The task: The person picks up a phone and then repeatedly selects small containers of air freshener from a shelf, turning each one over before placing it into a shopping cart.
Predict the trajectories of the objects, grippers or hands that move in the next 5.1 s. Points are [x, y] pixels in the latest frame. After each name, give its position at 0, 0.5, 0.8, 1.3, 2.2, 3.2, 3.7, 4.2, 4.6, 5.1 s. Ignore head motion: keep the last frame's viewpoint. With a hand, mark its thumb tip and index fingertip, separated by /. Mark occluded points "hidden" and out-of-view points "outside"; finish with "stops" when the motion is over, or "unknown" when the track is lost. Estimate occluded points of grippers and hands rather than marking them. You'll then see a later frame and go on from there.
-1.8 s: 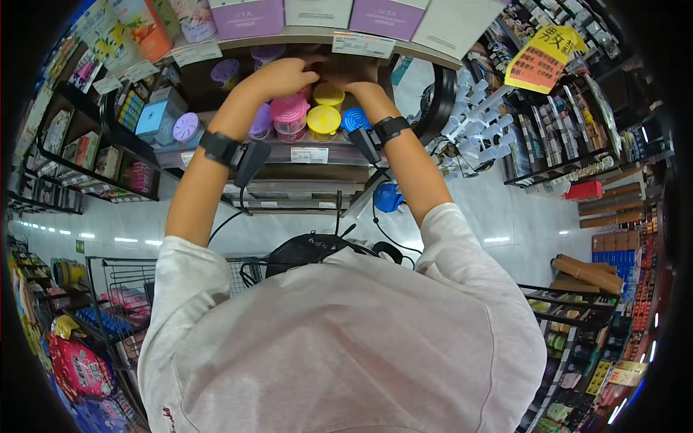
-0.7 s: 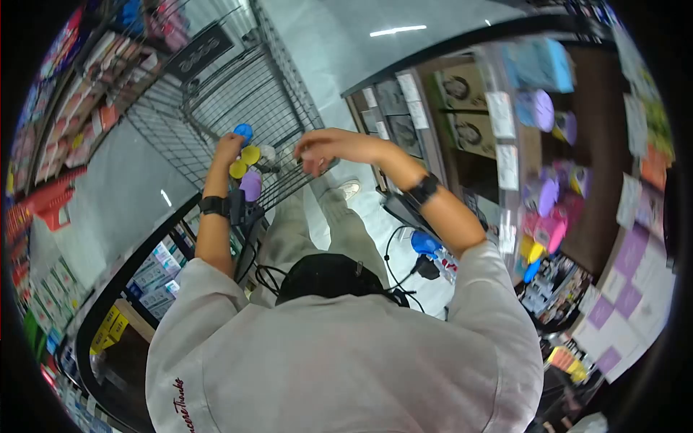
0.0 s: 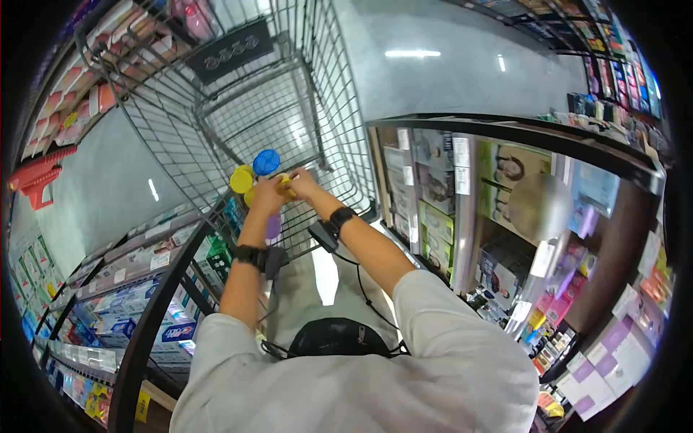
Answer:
yellow-lidded air freshener tub: [286, 186] [522, 314] [548, 360] [551, 371] [564, 306] [571, 304] stops
yellow-lidded air freshener tub: [243, 179] [243, 179] [243, 179] [243, 179] [243, 179] [243, 179] [243, 179] [243, 177] [243, 175] [354, 196]
left hand: [281, 196]/[277, 177] [499, 343]/[555, 300] [556, 364]/[550, 340] [542, 377]/[564, 373] [572, 308]/[579, 302] [578, 370]/[589, 360] [350, 133]/[340, 131] [251, 174]/[242, 164] [254, 183]/[233, 175] [342, 161]/[354, 203]
right hand: [283, 188]/[289, 176] [541, 286]/[515, 279] [563, 356]/[530, 367] [556, 368]/[553, 359] [572, 307]/[578, 308] [568, 303]/[574, 297] [564, 343]/[565, 341] [295, 192]/[293, 191] [261, 195]/[259, 195] [359, 208]/[366, 183]

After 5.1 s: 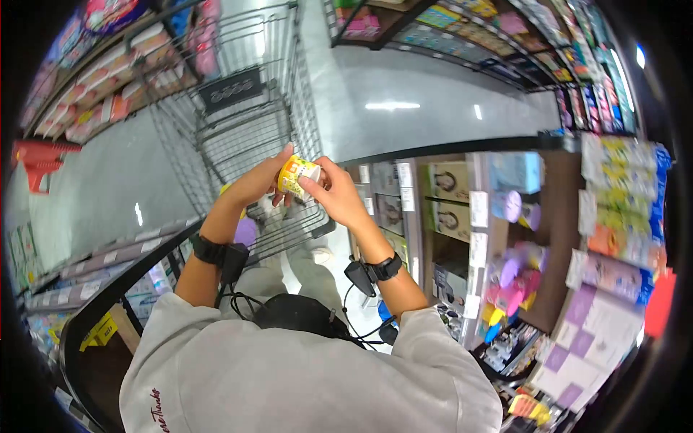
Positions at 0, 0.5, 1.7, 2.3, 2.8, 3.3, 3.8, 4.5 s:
yellow-lidded air freshener tub: [299, 176] [526, 333] [523, 312] stops
yellow-lidded air freshener tub: [225, 189] [225, 189] [225, 189] [225, 189] [231, 191] [246, 159] [464, 260] [537, 352]
left hand: [291, 151]/[299, 183] [509, 333]/[535, 307] [516, 278]/[518, 272] [239, 202]/[231, 192] [237, 196]/[225, 189] [245, 144]/[252, 157] [444, 213]/[442, 229] [520, 338]/[537, 329]
right hand: [301, 183]/[309, 173] [496, 328]/[529, 311] [515, 329]/[527, 318] [243, 207]/[246, 202] [232, 201]/[236, 195] [256, 171]/[259, 148] [438, 271]/[472, 237] [525, 332]/[536, 337]

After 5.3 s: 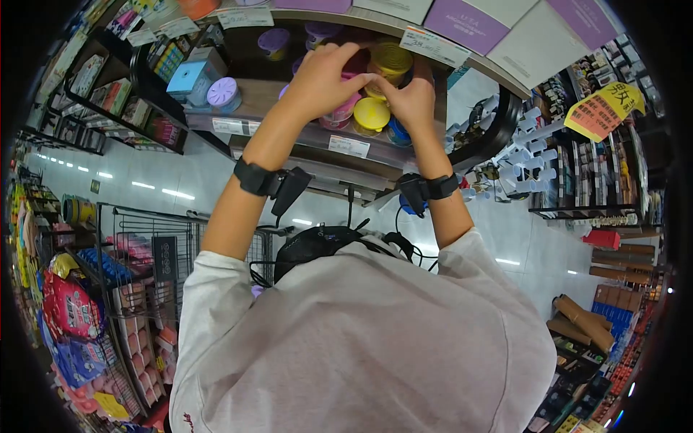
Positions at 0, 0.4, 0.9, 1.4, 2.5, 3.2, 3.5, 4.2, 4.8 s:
yellow-lidded air freshener tub: [390, 63] [386, 81] [374, 105] hidden hidden [373, 110] stops
yellow-lidded air freshener tub: [244, 294] [244, 294] [244, 294] [244, 294] [222, 270] [213, 185] [340, 109] [385, 91] [389, 91]
left hand: [368, 78]/[366, 47] [171, 193]/[173, 186] [178, 279]/[183, 275] [214, 268]/[220, 268] [216, 273]/[218, 277] [193, 181]/[211, 189] [322, 137]/[312, 93] [361, 117]/[360, 71] [118, 232]/[120, 223]
right hand: [374, 74]/[404, 51] [374, 94]/[402, 64] [366, 119]/[385, 89] [288, 164]/[288, 158] [224, 268]/[220, 260] [210, 205]/[203, 168] [328, 149]/[352, 82] [372, 116]/[401, 72] [358, 125]/[363, 119]

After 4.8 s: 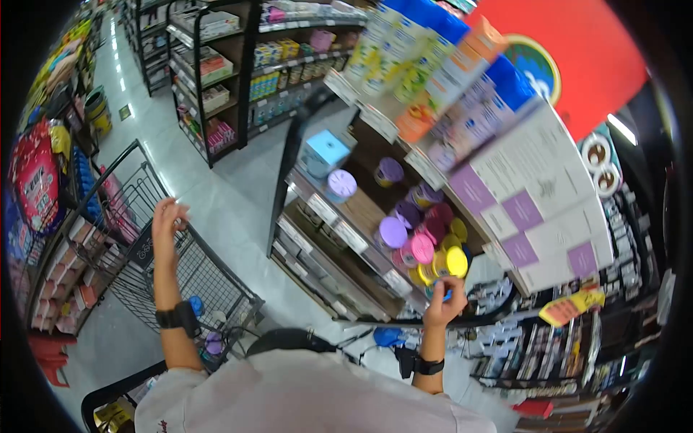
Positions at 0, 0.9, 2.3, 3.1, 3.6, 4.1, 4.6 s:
blue-lidded air freshener tub: [195, 305] [195, 305] [391, 259] [470, 270] [462, 261] [466, 256] [460, 252]
left hand: [173, 206]/[176, 198] [197, 323]/[201, 325] [380, 274]/[387, 244] [447, 281]/[471, 268] [427, 272]/[451, 236] [275, 255]/[275, 251] [198, 292]/[201, 298]
right hand: [438, 282]/[441, 279] [210, 314]/[209, 300] [392, 273]/[409, 251] [459, 272]/[469, 276] [452, 271]/[462, 267] [454, 272]/[464, 267] [459, 256]/[471, 251]

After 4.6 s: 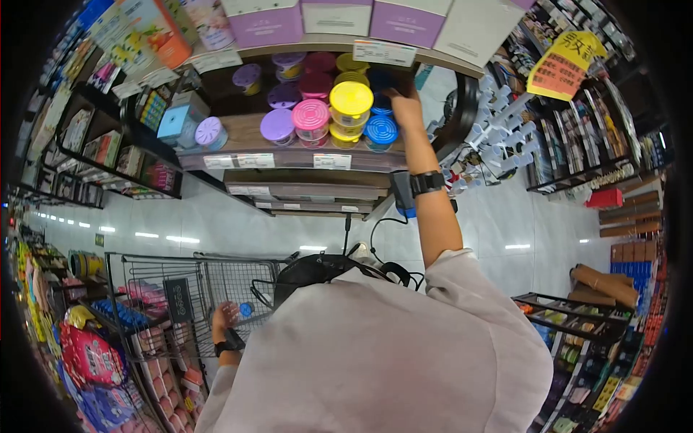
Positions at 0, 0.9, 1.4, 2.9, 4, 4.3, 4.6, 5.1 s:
blue-lidded air freshener tub: [246, 310] [246, 310] [245, 308] [388, 124] hidden hidden [383, 122] [383, 122]
purple-lidded air freshener tub: [269, 322] [269, 322] [269, 322] hidden [267, 322] [269, 319] [232, 310] [227, 229]
left hand: [223, 300]/[230, 301] [237, 312]/[239, 312] [239, 305]/[244, 306] [392, 181]/[373, 139] [276, 325]/[270, 328] [266, 319]/[267, 319] [229, 312]/[229, 307] [242, 249]/[221, 217]
right hand: [382, 87]/[396, 72] [218, 296]/[218, 295] [248, 313]/[240, 304] [380, 142]/[406, 108] [275, 327]/[273, 324] [275, 320]/[278, 316] [234, 303]/[237, 304] [239, 213]/[232, 203]

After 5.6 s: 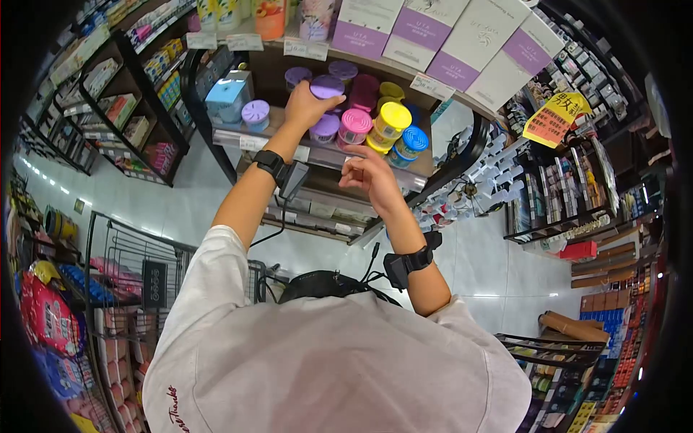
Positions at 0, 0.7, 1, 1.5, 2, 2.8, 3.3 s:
purple-lidded air freshener tub: [249, 324] [249, 324] [249, 324] [252, 324] [205, 283] [303, 109] [321, 105]
left hand: [339, 98]/[314, 87] [179, 220]/[186, 228] [215, 310]/[221, 311] [247, 325]/[248, 324] [210, 290]/[212, 285] [316, 126]/[296, 105] [323, 109]/[302, 89]
right hand: [355, 161]/[347, 148] [235, 214]/[237, 223] [218, 304]/[221, 307] [245, 319]/[251, 317] [208, 287]/[204, 274] [318, 121]/[313, 100] [334, 112]/[336, 99]

